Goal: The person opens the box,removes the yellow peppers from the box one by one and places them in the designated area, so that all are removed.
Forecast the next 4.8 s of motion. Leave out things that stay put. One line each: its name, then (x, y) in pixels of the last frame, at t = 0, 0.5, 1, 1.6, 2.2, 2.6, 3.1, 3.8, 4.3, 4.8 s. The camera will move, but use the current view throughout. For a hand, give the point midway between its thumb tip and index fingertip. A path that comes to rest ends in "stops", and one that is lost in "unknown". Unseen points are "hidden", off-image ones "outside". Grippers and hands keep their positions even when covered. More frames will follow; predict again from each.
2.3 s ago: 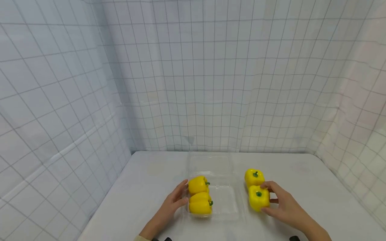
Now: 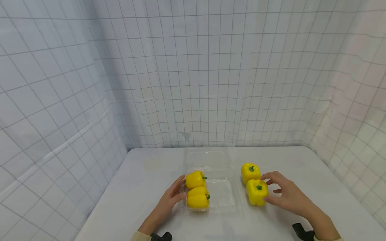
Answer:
right hand: (255, 188) (256, 184) (250, 181) (236, 181) (219, 183) (207, 185) (199, 188) (195, 193) stops

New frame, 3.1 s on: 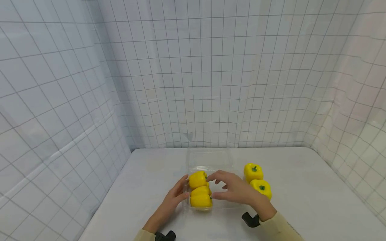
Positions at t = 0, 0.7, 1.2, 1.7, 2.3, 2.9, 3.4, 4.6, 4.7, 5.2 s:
yellow bell pepper: (201, 197) (201, 197) (201, 197) (200, 197) (204, 197) (208, 193) (210, 193) (223, 181) (224, 180) (233, 174)
right hand: (203, 188) (198, 193) (197, 194) (196, 194) (198, 192) (201, 191) (202, 192) (213, 180) (215, 178) (223, 172)

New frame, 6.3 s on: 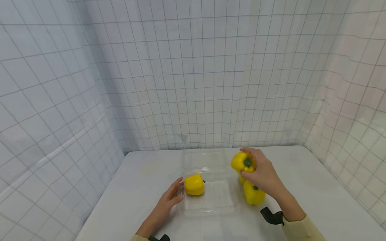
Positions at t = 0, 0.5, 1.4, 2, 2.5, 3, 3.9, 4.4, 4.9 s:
yellow bell pepper: (243, 163) (250, 158) (264, 155) (267, 160) (267, 167) (266, 174) stops
right hand: (235, 161) (244, 156) (257, 153) (259, 156) (258, 163) (255, 170) (254, 171) (258, 165) (256, 161)

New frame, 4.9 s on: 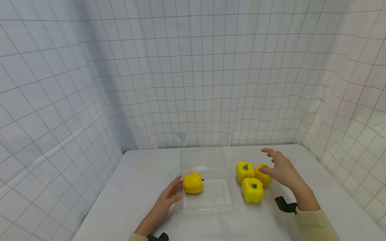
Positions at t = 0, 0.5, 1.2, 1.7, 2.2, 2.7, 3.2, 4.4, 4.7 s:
right hand: (254, 160) (249, 160) (238, 163) (229, 167) (220, 173) (210, 177) (199, 179) (188, 185) (187, 186)

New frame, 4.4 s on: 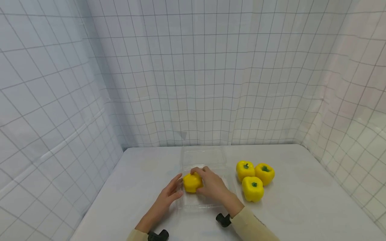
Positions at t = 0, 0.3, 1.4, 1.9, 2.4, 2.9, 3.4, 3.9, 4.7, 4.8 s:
yellow bell pepper: (193, 182) (193, 183) (194, 186) (195, 186) (199, 182) (203, 179) (208, 176) (214, 173) (229, 170) (231, 170)
right hand: (188, 182) (187, 183) (186, 187) (185, 186) (190, 182) (194, 179) (199, 174) (205, 173) (220, 170) (222, 169)

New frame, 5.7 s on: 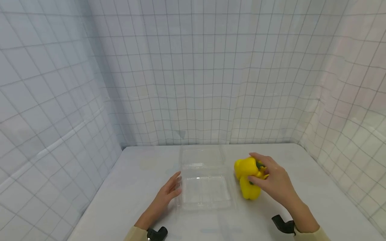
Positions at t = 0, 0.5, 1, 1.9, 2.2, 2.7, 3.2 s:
yellow bell pepper: (251, 167) (263, 171) (273, 176) (274, 190) (273, 188) stops
right hand: (243, 166) (255, 169) (265, 174) (264, 188) (264, 185) (264, 180) (263, 180)

